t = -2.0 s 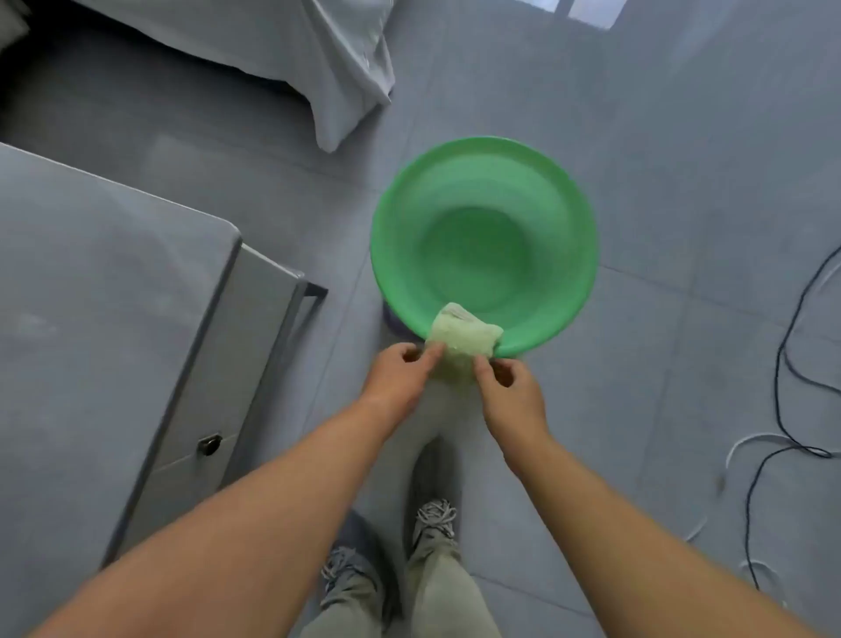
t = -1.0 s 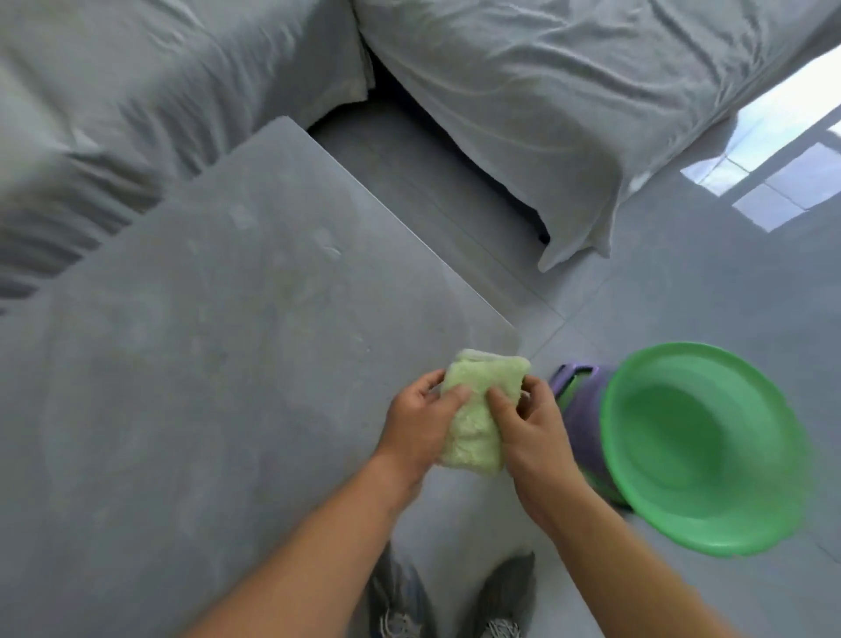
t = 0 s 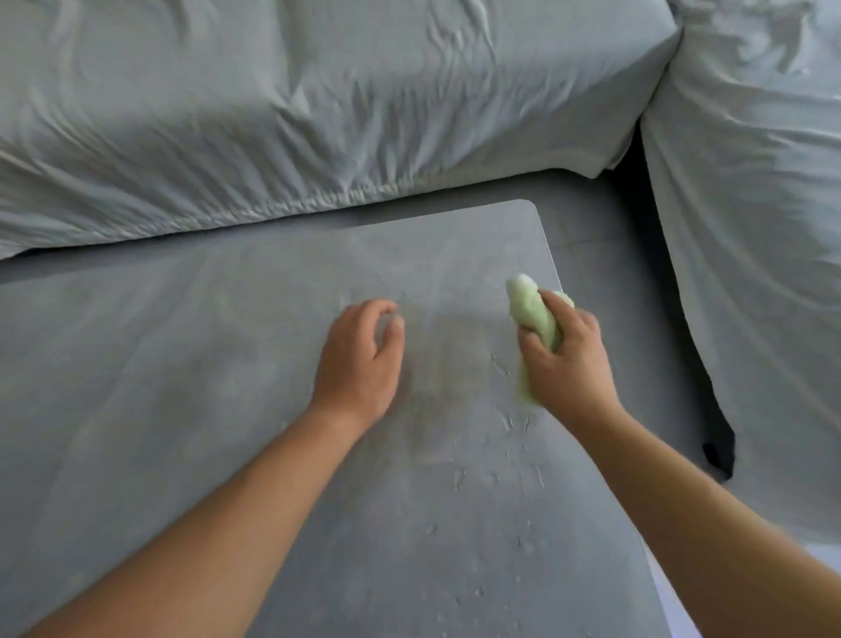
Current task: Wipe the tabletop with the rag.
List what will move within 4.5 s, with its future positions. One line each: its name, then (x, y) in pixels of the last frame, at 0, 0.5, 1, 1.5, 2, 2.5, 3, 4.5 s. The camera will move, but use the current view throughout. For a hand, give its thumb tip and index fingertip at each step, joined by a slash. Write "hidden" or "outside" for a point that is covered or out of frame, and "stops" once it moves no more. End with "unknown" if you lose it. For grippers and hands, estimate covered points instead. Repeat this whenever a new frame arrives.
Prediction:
light green rag: (536, 322) (450, 275) (441, 250) (467, 223) (400, 226) (411, 240) (441, 289) (407, 367)
left hand: (398, 320)/(396, 317) (327, 328)/(315, 294) (328, 333)/(312, 297) (328, 332)/(312, 292) (311, 341)/(301, 297) (311, 341)/(304, 297) (334, 369)/(318, 333) (348, 412)/(333, 361)
right hand: (525, 331)/(531, 295) (443, 312)/(436, 271) (452, 284)/(436, 240) (465, 251)/(460, 213) (409, 256)/(390, 220) (416, 272)/(399, 230) (444, 327)/(430, 282) (419, 416)/(397, 363)

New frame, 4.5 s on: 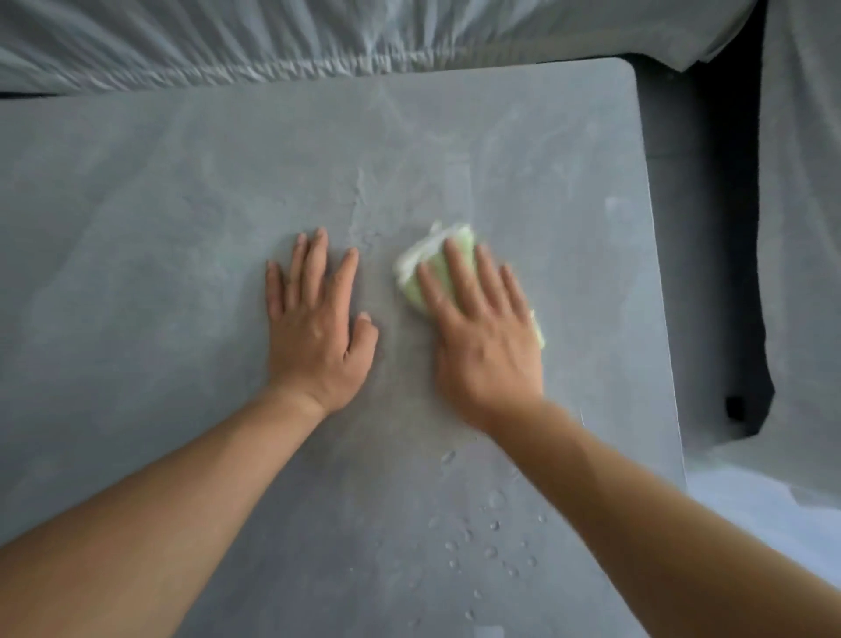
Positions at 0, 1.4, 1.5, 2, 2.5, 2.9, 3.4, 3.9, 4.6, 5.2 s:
light green rag: (440, 270) (438, 379) (515, 324) (628, 323) (637, 325) (551, 383) (442, 358) (439, 408) (600, 438) (630, 461)
left hand: (362, 317)/(346, 254) (366, 378)/(355, 320) (367, 378)/(353, 318) (414, 400)/(398, 337) (440, 413)/(420, 346) (369, 435)/(353, 370) (346, 441)/(351, 372) (344, 459)/(347, 398) (422, 494)/(398, 423) (414, 499)/(398, 425)
right hand: (448, 332)/(429, 264) (453, 435)/(431, 376) (518, 377)/(507, 316) (607, 370)/(610, 307) (624, 376)/(625, 308) (547, 436)/(540, 369) (444, 415)/(432, 347) (439, 464)/(433, 397) (603, 493)/(595, 422) (609, 514)/(618, 438)

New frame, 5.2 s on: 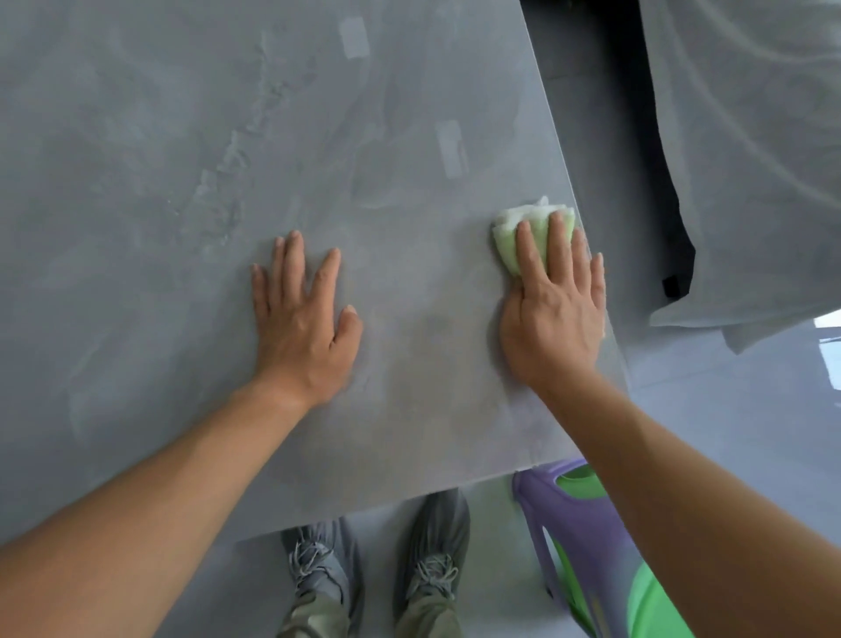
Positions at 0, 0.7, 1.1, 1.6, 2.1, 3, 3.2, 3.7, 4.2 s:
light green rag: (535, 239) (373, 332) (336, 383) (450, 363) (567, 327) (315, 367) (299, 358) (346, 208) (273, 40)
left hand: (348, 308)/(328, 256) (285, 360)/(291, 303) (276, 356)/(283, 301) (328, 380)/(319, 331) (357, 405)/(350, 354) (222, 378)/(208, 320) (205, 370)/(200, 321) (133, 280)/(121, 233) (145, 97)/(123, 46)
right hand: (525, 291)/(524, 227) (387, 382)/(365, 327) (358, 431)/(319, 381) (466, 413)/(450, 356) (566, 373)/(559, 317) (339, 411)/(304, 361) (314, 413)/(288, 356) (338, 246)/(341, 188) (281, 79)/(268, 29)

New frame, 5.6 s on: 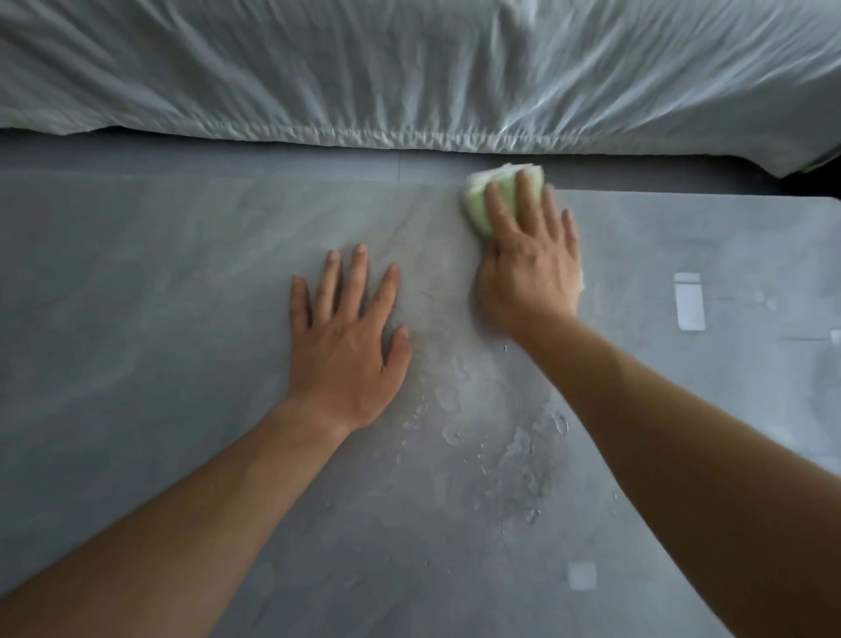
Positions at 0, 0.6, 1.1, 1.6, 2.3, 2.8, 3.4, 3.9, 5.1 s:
light green rag: (505, 201) (423, 255) (507, 225) (588, 243) (577, 324) (501, 276) (389, 314) (398, 390) (588, 426)
left hand: (400, 327)/(387, 266) (378, 333)/(355, 286) (373, 341)/(355, 282) (436, 373)/(419, 316) (451, 376)/(431, 319) (373, 392)/(361, 330) (342, 413)/(331, 351) (343, 415)/(328, 350) (416, 458)/(383, 389)
right hand: (494, 251)/(491, 185) (450, 291)/(420, 244) (511, 270)/(497, 217) (583, 286)/(579, 229) (601, 372)/(576, 317) (507, 326)/(492, 266) (407, 373)/(380, 308) (420, 443)/(388, 386) (584, 488)/(581, 415)

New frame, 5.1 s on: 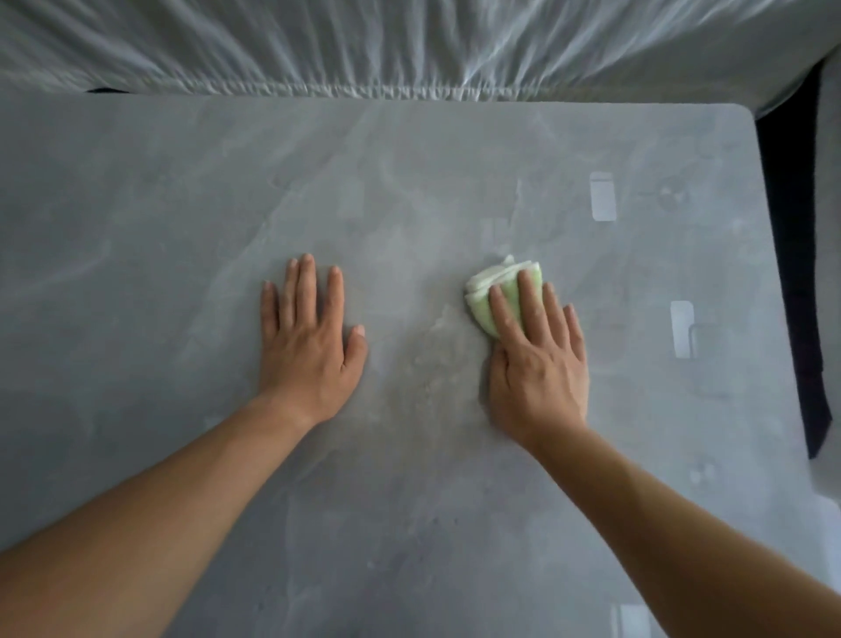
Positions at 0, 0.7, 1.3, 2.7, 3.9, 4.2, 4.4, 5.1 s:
light green rag: (505, 297) (405, 319) (338, 253) (448, 357) (412, 420) (315, 440) (311, 334) (277, 479)
left hand: (355, 331)/(328, 276) (283, 358)/(262, 306) (262, 356)/(255, 305) (330, 429)/(311, 372) (283, 467)/(269, 410) (252, 470)/(235, 406) (236, 466)/(234, 405) (232, 501)/(231, 435)
right hand: (502, 352)/(499, 289) (418, 373)/(399, 313) (341, 303)/(332, 244) (450, 414)/(442, 351) (420, 472)/(407, 412) (334, 494)/(306, 438) (317, 382)/(308, 322) (296, 534)/(265, 482)

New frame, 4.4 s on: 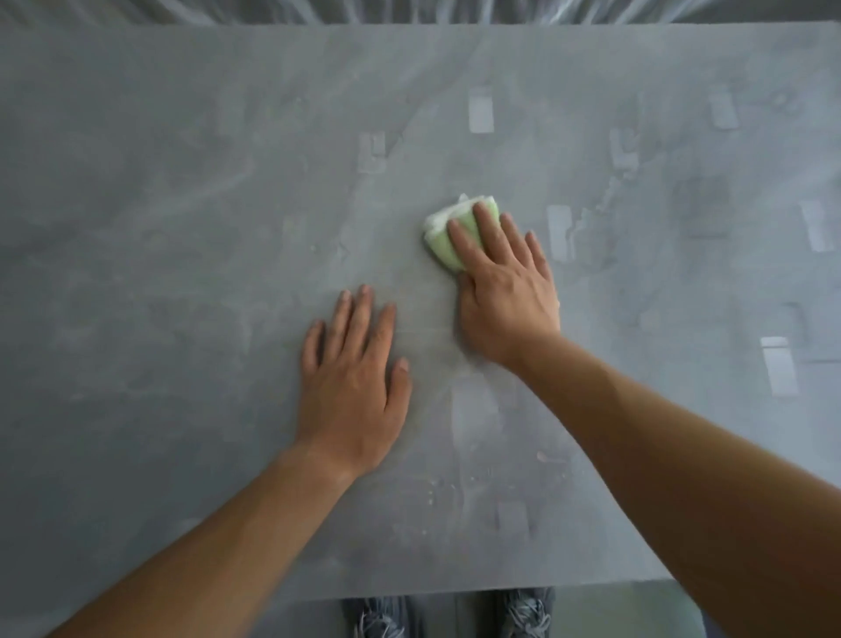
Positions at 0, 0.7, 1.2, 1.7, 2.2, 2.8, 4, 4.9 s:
light green rag: (463, 234) (439, 375) (439, 412) (570, 398) (688, 367) (648, 465) (410, 444) (419, 316)
left hand: (399, 363)/(384, 310) (400, 395)/(384, 339) (390, 397)/(385, 350) (457, 457)/(436, 397) (526, 478)/(489, 415) (532, 474)/(492, 413) (349, 458)/(363, 408) (325, 399)/(319, 353)
right hand: (469, 282)/(455, 225) (460, 430)/(430, 376) (458, 460)/(433, 407) (594, 449)/(570, 392) (686, 422)/(673, 359) (651, 529)/(646, 459) (427, 501)/(401, 440) (423, 356)/(416, 312)

